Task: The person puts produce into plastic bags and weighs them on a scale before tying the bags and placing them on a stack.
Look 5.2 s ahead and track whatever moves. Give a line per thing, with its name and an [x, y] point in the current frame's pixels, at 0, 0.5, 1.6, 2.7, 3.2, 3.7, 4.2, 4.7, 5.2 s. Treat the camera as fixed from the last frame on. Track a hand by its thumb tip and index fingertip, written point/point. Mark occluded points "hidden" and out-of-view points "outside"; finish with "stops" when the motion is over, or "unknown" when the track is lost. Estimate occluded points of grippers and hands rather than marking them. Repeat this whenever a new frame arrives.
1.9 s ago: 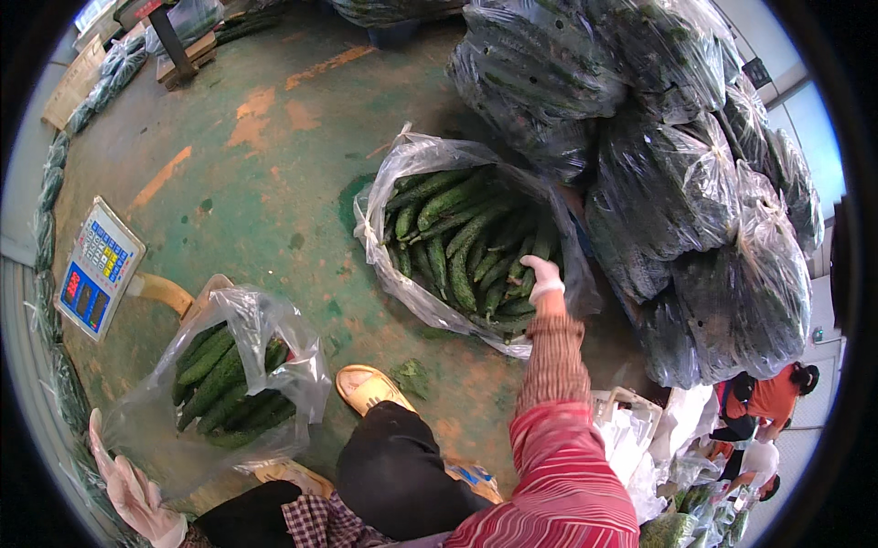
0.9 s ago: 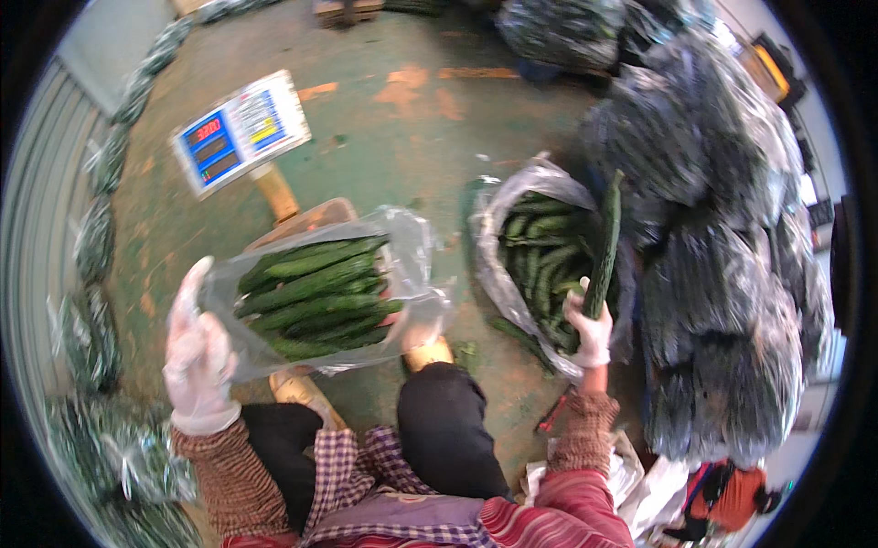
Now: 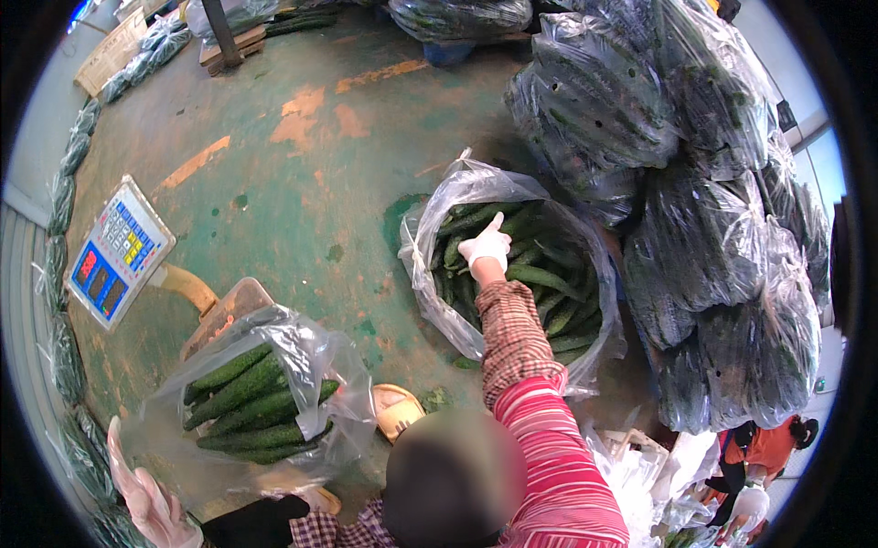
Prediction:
clear plastic bag of cucumbers: [254, 401] [261, 404] [261, 422] [263, 414] [262, 410] [269, 388] [272, 392] [276, 387] [269, 398]
straight green cucumber: [491, 240] [539, 280] [421, 377] hidden hidden hidden hidden hidden hidden
curved dark cucumber: hidden hidden hidden [572, 322] [480, 377] [450, 401] stops
tapered green cucumber: hidden hidden hidden hidden hidden [487, 222] [489, 307] [460, 325] [460, 325]
pair of green cucumbers: hidden hidden hidden hidden hidden hidden hidden [498, 250] [505, 302]
left hand: [143, 471]/[112, 427] [150, 489]/[117, 413] [145, 489]/[115, 422] [142, 482]/[110, 408] [146, 487]/[108, 419] [133, 475]/[112, 413] [139, 479]/[119, 413] [132, 466]/[114, 413] [138, 485]/[118, 415]
right hand: [469, 246]/[509, 219] [530, 337]/[563, 298] [482, 395]/[474, 345] [584, 357]/[544, 328] [487, 389]/[494, 372] [477, 216]/[502, 224] [492, 331]/[481, 318] [487, 254]/[487, 236] [507, 383]/[493, 371]

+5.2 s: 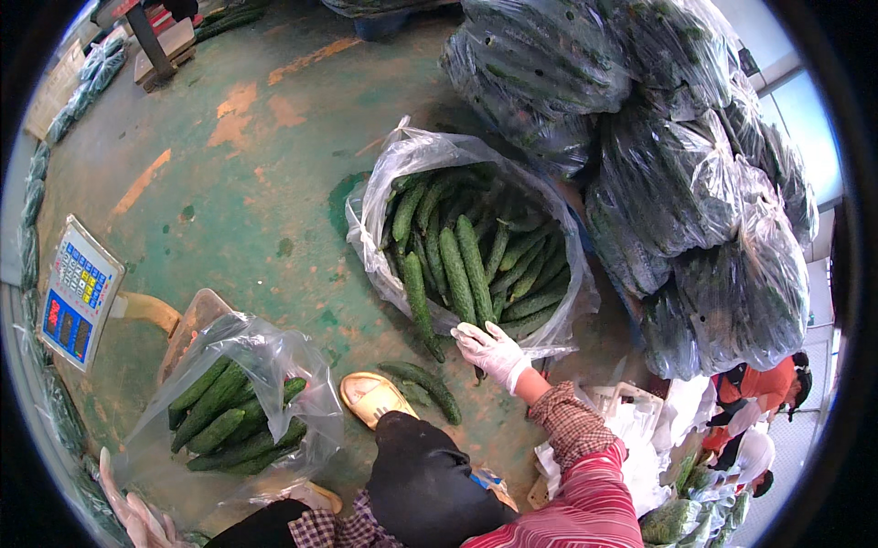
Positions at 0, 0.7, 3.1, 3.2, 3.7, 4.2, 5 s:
clear plastic bag of cucumbers: [236, 411] [218, 423] [217, 394] [217, 394] [205, 409] [186, 442] [189, 443]
thin straight cucumber: hidden hidden [409, 212] [413, 210] [449, 272] [165, 406] hidden
left hand: [137, 518]/[107, 454] [140, 518]/[112, 464] [112, 484]/[119, 469] [112, 482]/[119, 465] [120, 502]/[116, 471] [135, 522]/[117, 477] [145, 502]/[138, 478]
right hand: [480, 357]/[463, 346] [473, 323]/[506, 273] [398, 234]/[426, 212] [398, 231]/[430, 209] [480, 343]/[467, 329] [274, 443]/[250, 412] [461, 264]/[467, 269]

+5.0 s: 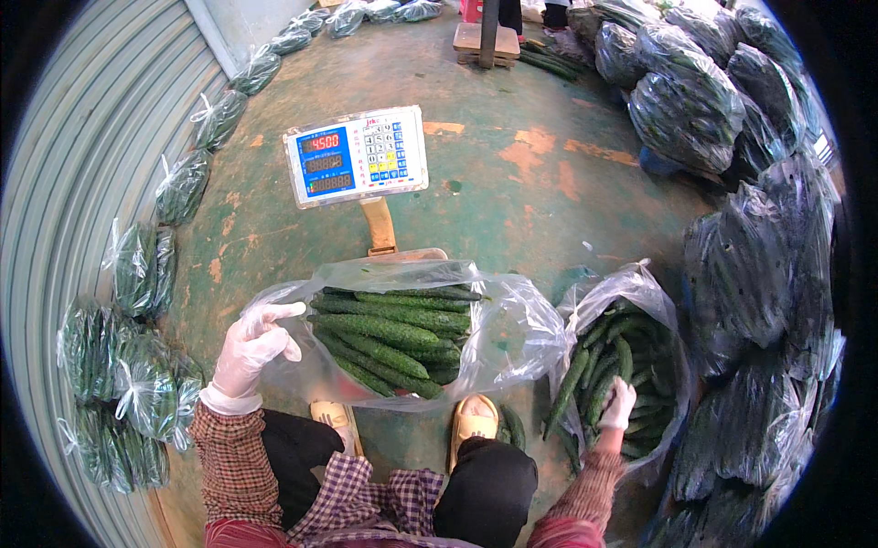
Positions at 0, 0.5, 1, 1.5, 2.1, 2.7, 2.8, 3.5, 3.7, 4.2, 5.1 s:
clear plastic bag of cucumbers: [398, 336] [400, 339] [412, 337] [431, 327] [426, 323] [426, 321] [429, 326] [434, 325] [421, 321] [431, 322] [432, 327]
long bent cucumber: [623, 364] [537, 362] [530, 341] [605, 357] hidden hidden hidden hidden hidden hidden hidden
medium green cucumber: hidden hidden hidden hidden [591, 351] [593, 333] [600, 336] [576, 392] [529, 413] [500, 444] [500, 444]
thick dark cucumber: hidden hidden hidden hidden hidden hidden hidden hidden hidden [611, 338] [569, 389]
left hand: [283, 331]/[296, 310] [277, 326]/[296, 300] [285, 319]/[299, 286] [271, 316]/[282, 280] [298, 312]/[292, 272] [288, 316]/[283, 276] [285, 314]/[279, 278] [292, 326]/[300, 286] [273, 325]/[273, 286] [304, 312]/[299, 278] [326, 320]/[319, 278]
right hand: [619, 378]/[619, 385] [615, 424]/[573, 406] [573, 398]/[527, 398] [589, 362]/[592, 351] [587, 348]/[594, 359] [593, 340]/[597, 341] [591, 336]/[586, 339] [568, 427]/[569, 423] [587, 385]/[608, 372] [593, 362]/[610, 362] [625, 424]/[652, 416]

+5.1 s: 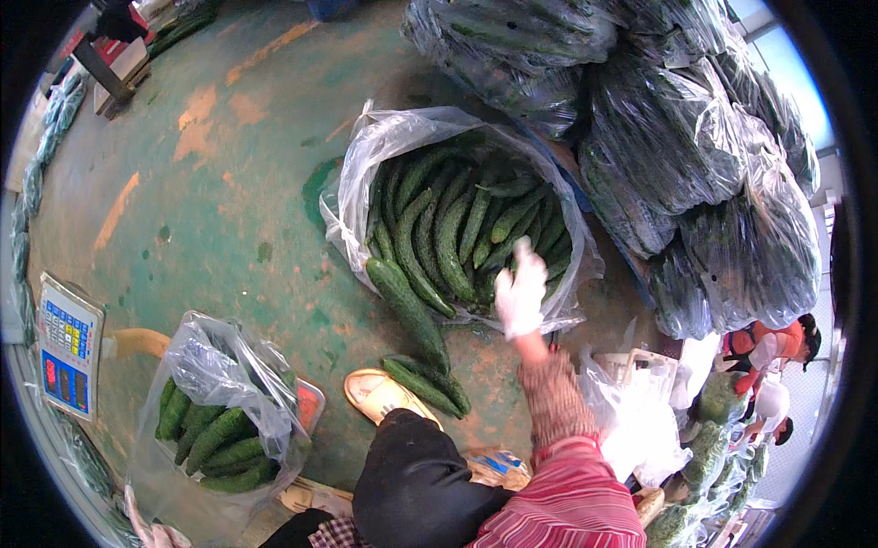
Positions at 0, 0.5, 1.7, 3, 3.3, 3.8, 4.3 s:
clear plastic bag of cucumbers: [219, 422] [224, 421] [223, 425] [223, 422] [222, 422] [224, 423] [197, 483]
thick dark cucumber: [407, 310] [379, 326] stops
short green cucumber: hidden [504, 222] [533, 348] [518, 339] [518, 339] hidden hidden
long curved cucumber: hidden hidden [544, 306] [571, 295] [503, 280] [420, 293] hidden
thick straight cucumber: hidden hidden hidden [585, 318] [529, 304] [445, 297] [262, 458]
left hand: [157, 527]/[134, 493] [160, 516]/[136, 480] [168, 533]/[138, 495] [163, 513]/[141, 476] [163, 516]/[144, 480] [169, 531]/[144, 495] outside/[152, 525]
right hand: [508, 273]/[528, 241] [472, 230]/[496, 229] [540, 323]/[516, 265] [571, 348]/[550, 328] [515, 355]/[490, 321] [461, 341]/[467, 302] [362, 482]/[276, 424]

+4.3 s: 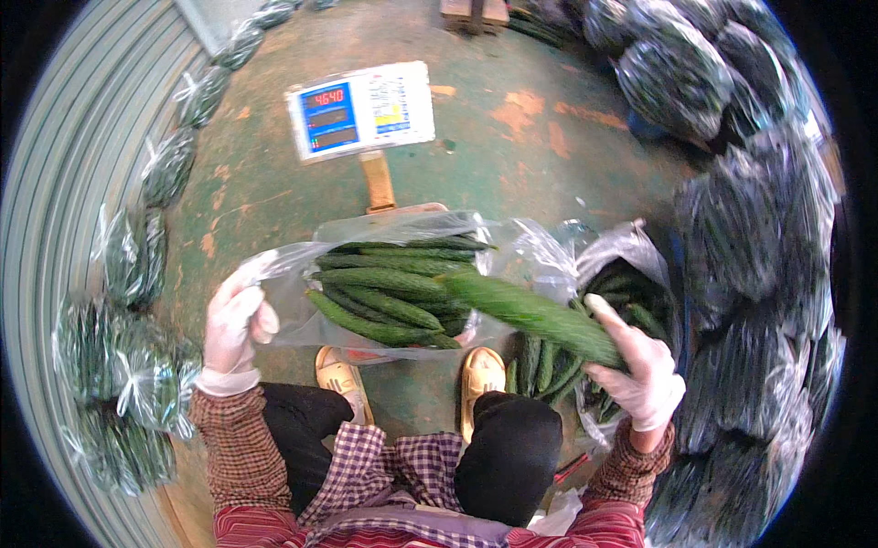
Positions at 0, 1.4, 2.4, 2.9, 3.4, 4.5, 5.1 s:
clear plastic bag of cucumbers: [395, 288] [356, 297] [382, 278] [390, 279] [416, 276] [379, 295] [392, 288]
thick straight cucumber: [535, 315] [379, 262] hidden hidden hidden hidden hidden
long arched cucumber: hidden hidden [636, 343] [612, 319] [612, 319] hidden hidden
straight bumpy cucumber: hidden hidden hidden [624, 369] [638, 387] [384, 251] hidden
left hand: [255, 288]/[269, 262] [284, 311]/[277, 296] [296, 252]/[296, 239] [306, 254]/[305, 238] [292, 268]/[298, 243] [311, 290]/[304, 261] [267, 230]/[288, 241]
right hand: [583, 369]/[601, 301] [411, 280]/[396, 256] [597, 366]/[612, 370] [604, 374]/[614, 379] [582, 452]/[598, 434] [544, 290]/[580, 251] [518, 300]/[561, 286]

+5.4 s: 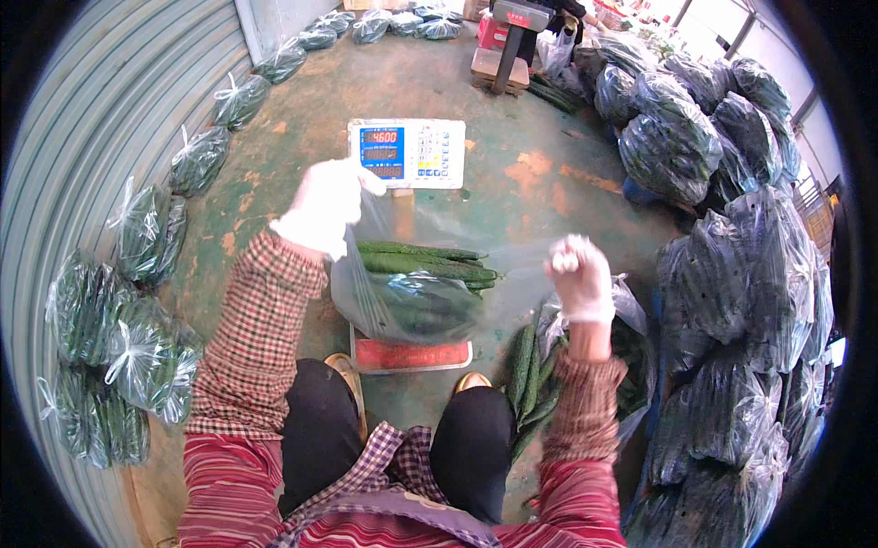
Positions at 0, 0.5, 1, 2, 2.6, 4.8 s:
clear plastic bag of cucumbers: [423, 281] [421, 269] [435, 283] [412, 279] [424, 302] [412, 295]
left hand: [356, 181]/[368, 184] [313, 218]/[330, 235] [386, 255]/[401, 268] [327, 279]/[343, 295] [324, 270]/[338, 278] [372, 271]/[374, 263]
right hand: [578, 238]/[572, 244] [574, 228]/[558, 237] [557, 263]/[524, 258] [433, 359]/[436, 339] [473, 357]/[482, 351] [449, 341]/[453, 332]

